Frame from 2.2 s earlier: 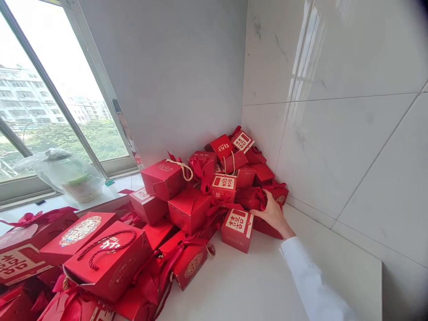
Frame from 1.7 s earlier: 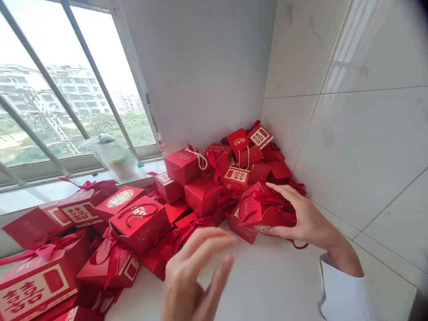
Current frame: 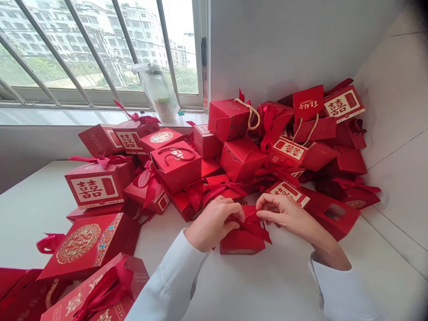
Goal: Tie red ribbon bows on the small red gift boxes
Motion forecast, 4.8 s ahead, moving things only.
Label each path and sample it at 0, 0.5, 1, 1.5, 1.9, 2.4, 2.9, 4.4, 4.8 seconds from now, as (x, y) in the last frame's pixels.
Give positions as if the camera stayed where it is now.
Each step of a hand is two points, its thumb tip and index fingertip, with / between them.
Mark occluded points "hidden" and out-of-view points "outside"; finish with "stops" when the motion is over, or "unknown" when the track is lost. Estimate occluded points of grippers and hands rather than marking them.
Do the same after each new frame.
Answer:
left hand: (237, 223)/(243, 226) (237, 210)/(238, 215) (227, 213)/(225, 217) (239, 204)/(235, 201) (241, 202)/(237, 199) (246, 209)/(241, 202) (243, 210)/(241, 204) (245, 200)/(241, 198) (243, 211)/(241, 193)
right hand: (257, 213)/(258, 216) (255, 200)/(254, 196) (259, 214)/(262, 214) (262, 231)/(253, 206) (264, 237)/(250, 204) (263, 247)/(244, 210) (270, 252)/(246, 211) (268, 246)/(249, 209) (267, 247)/(249, 210)

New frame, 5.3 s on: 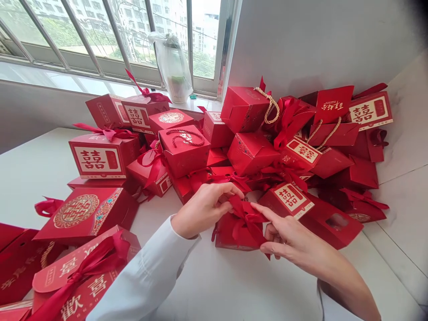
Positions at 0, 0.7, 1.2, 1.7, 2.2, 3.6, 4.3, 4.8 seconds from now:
left hand: (229, 205)/(243, 201) (225, 196)/(234, 192) (226, 196)/(235, 193) (229, 194)/(235, 197) (222, 202)/(241, 195) (249, 211)/(259, 213) (242, 218)/(246, 219) (244, 222)/(245, 220)
right hand: (264, 244)/(250, 205) (266, 249)/(249, 207) (262, 223)/(256, 208) (262, 208)/(258, 208) (265, 212)/(257, 196) (267, 196)/(264, 194) (233, 233)/(233, 252) (226, 256)/(224, 278)

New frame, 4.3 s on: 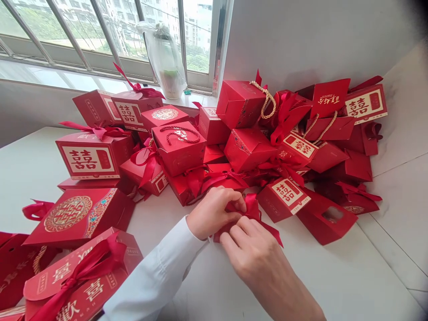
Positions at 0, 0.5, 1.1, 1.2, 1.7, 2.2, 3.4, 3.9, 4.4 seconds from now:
left hand: (239, 215)/(244, 216) (242, 219)/(243, 217) (241, 219)/(244, 221) (240, 219)/(244, 221) (239, 218)/(246, 219) (239, 212)/(243, 201) (232, 204)/(235, 193) (244, 211)/(251, 206) (247, 215)/(251, 220)
right hand: (231, 230)/(231, 249) (224, 254)/(222, 275) (239, 234)/(234, 235) (256, 209)/(252, 204) (250, 205)/(248, 208) (252, 204)/(250, 207) (260, 206)/(259, 211) stops

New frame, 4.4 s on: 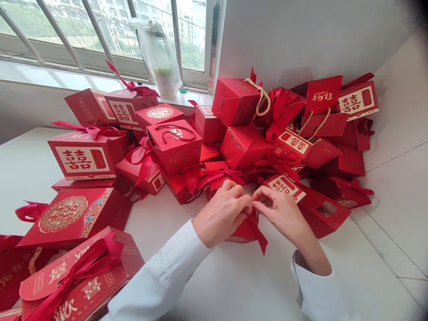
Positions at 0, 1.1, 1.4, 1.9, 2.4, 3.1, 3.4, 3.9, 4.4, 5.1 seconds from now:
left hand: (244, 211)/(247, 216) (253, 218)/(251, 223) (256, 210)/(252, 218) (248, 223)/(256, 230) (257, 237)/(257, 246) (250, 235)/(249, 245) (233, 229)/(222, 228) (215, 220)/(224, 228) (214, 229)/(221, 240) (209, 230)/(225, 237)
right hand: (255, 203)/(253, 207) (256, 203)/(254, 206) (256, 203)/(254, 207) (255, 202)/(254, 207) (256, 201)/(254, 205) (256, 201)/(255, 205) (251, 201)/(249, 198) (253, 203)/(250, 199) stops

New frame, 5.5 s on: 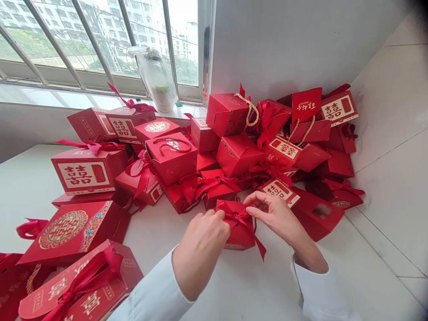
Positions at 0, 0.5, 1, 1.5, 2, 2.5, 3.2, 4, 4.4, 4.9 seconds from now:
left hand: (203, 239)/(217, 251) (216, 198)/(212, 206) (230, 201)/(229, 197) (242, 218)/(242, 216) (238, 222)/(242, 220) (233, 203)/(228, 198) (230, 205)/(233, 196) (237, 208)/(244, 200) (248, 220)/(249, 229) (241, 211)/(250, 204)
right hand: (248, 208)/(245, 208) (248, 207)/(244, 205) (249, 206)/(245, 200) (248, 224)/(254, 230) (258, 238)/(261, 242) (251, 206)/(256, 210) (255, 216)/(262, 222) (257, 213)/(265, 220) (256, 211)/(263, 218) (254, 210)/(257, 212)

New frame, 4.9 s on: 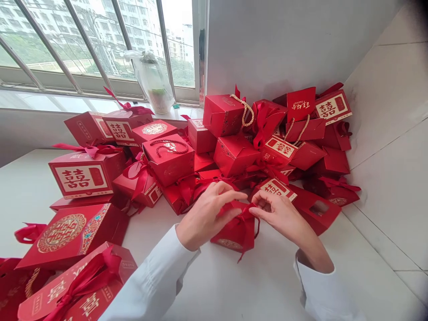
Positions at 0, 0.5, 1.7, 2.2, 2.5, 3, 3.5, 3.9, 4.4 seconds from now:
left hand: (238, 210)/(247, 203) (225, 201)/(228, 195) (228, 200)/(225, 205) (247, 215)/(249, 216) (248, 220)/(248, 227) (235, 207)/(227, 201) (227, 229)/(215, 230) (211, 234)/(216, 234) (224, 224)/(214, 228)

